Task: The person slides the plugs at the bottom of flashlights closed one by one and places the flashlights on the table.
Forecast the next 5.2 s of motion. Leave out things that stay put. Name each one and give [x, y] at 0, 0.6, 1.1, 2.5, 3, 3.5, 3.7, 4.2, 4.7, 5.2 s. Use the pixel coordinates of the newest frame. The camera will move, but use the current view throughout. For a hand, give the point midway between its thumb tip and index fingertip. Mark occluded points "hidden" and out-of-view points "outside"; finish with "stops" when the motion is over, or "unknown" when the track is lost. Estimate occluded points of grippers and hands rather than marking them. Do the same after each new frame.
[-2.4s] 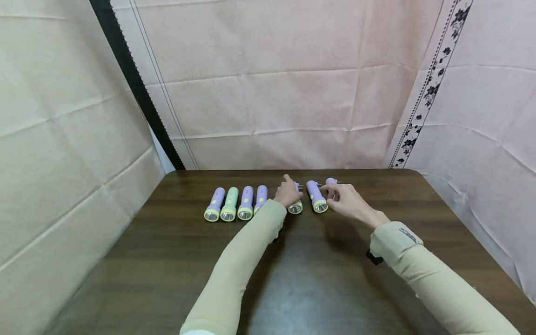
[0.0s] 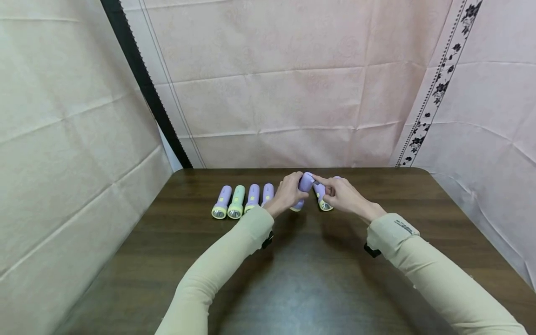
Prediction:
purple flashlight with yellow rim: [303, 191] [304, 193] [302, 187] [282, 202] stops
purple flashlight with yellow rim: [322, 196] [322, 196] [322, 196] [322, 196] [322, 196] [326, 196] [325, 197] [326, 184] stops
left hand: [304, 186] [308, 187] [304, 183] [287, 191] [299, 181] [321, 185] [320, 184] [324, 180] [329, 185] [330, 183]
right hand: [317, 185] [317, 185] [316, 181] [325, 190] [332, 189] [335, 189] [337, 190] [340, 184] [343, 180] [343, 180]

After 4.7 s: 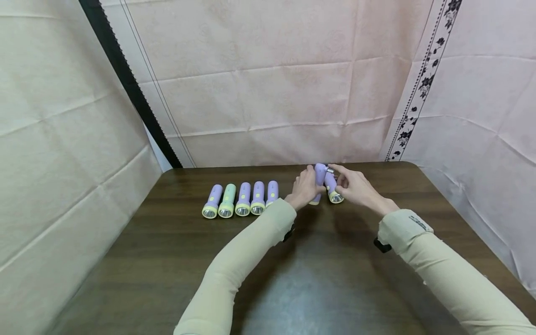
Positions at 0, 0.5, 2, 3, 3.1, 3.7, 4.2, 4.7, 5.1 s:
purple flashlight with yellow rim: [318, 183] [319, 182] [301, 186] [288, 201] [288, 201] [287, 195] stops
left hand: [319, 181] [320, 179] [304, 179] [292, 193] [293, 192] [330, 177] [327, 182] [325, 180] [329, 185]
right hand: [332, 175] [332, 176] [330, 178] [333, 187] [335, 186] [344, 189] [349, 190] [348, 179] [343, 180]

